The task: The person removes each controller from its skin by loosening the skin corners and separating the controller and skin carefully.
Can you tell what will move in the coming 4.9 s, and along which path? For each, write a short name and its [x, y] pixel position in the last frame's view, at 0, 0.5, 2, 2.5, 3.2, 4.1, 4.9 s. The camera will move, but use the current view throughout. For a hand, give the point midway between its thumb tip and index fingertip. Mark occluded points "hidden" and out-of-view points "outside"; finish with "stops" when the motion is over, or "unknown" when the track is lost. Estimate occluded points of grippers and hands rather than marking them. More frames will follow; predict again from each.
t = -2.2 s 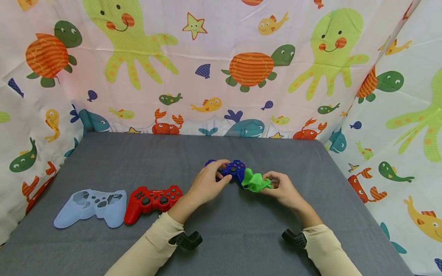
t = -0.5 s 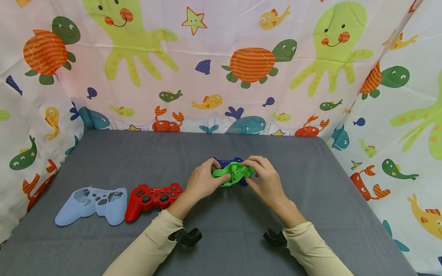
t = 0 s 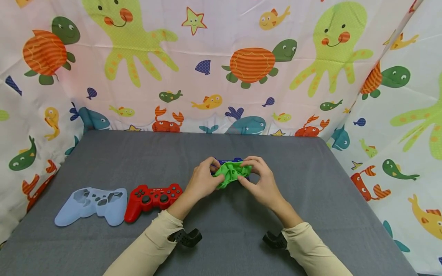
green silicone controller skin: [231, 172] [234, 170] [242, 164] [239, 164] [236, 162] [241, 167] [232, 157]
left hand: [224, 171] [222, 172] [236, 166] [221, 163] [227, 154] [223, 161] [217, 157]
right hand: [241, 171] [248, 172] [253, 163] [252, 167] [257, 158] [262, 160] [256, 158]

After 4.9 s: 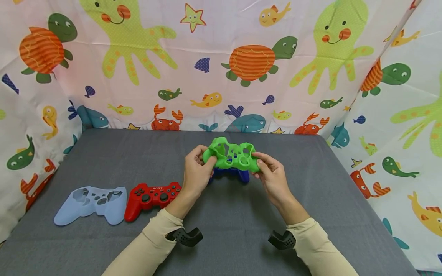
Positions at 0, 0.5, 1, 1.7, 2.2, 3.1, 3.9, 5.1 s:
green silicone controller skin: [232, 156] [233, 156] [232, 154] [231, 161] [233, 158] [234, 162] [235, 161] [242, 162]
left hand: [217, 155] [219, 149] [220, 154] [220, 152] [220, 153] [218, 155] [219, 149] [228, 157]

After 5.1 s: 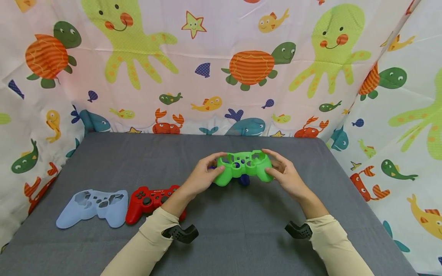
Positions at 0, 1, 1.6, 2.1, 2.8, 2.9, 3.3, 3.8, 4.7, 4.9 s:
green silicone controller skin: [242, 165] [263, 176] [277, 181] [287, 186] [303, 195] [305, 196] [315, 198] [326, 202] [331, 208] [331, 208]
left hand: [228, 160] [247, 170] [262, 176] [271, 181] [288, 190] [290, 192] [299, 195] [311, 200] [317, 206] [316, 205]
right hand: [264, 158] [282, 169] [294, 174] [303, 179] [316, 187] [318, 187] [327, 190] [337, 193] [342, 199] [341, 198]

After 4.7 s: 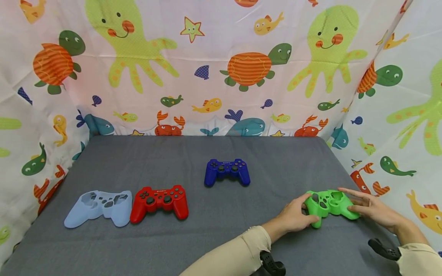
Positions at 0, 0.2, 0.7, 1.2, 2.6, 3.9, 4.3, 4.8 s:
left hand: [317, 204] [315, 202] [311, 202] [301, 197] [259, 190] [211, 165] stops
right hand: [341, 196] [341, 196] [343, 190] [335, 183] [286, 182] [253, 172] [249, 165] [246, 165]

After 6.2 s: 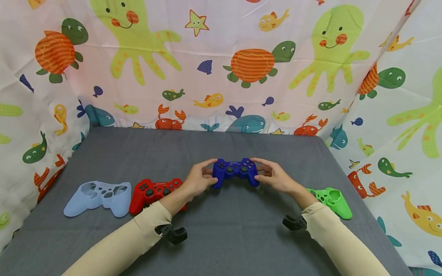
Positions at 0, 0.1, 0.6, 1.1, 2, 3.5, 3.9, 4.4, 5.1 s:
dark blue game controller: [235, 170] [236, 171] [245, 176] [253, 180] [268, 189] [282, 203] stops
left hand: [220, 169] [221, 170] [228, 175] [237, 180] [251, 188] [263, 202] stops
right hand: [253, 168] [255, 169] [263, 173] [271, 178] [285, 186] [299, 200] stops

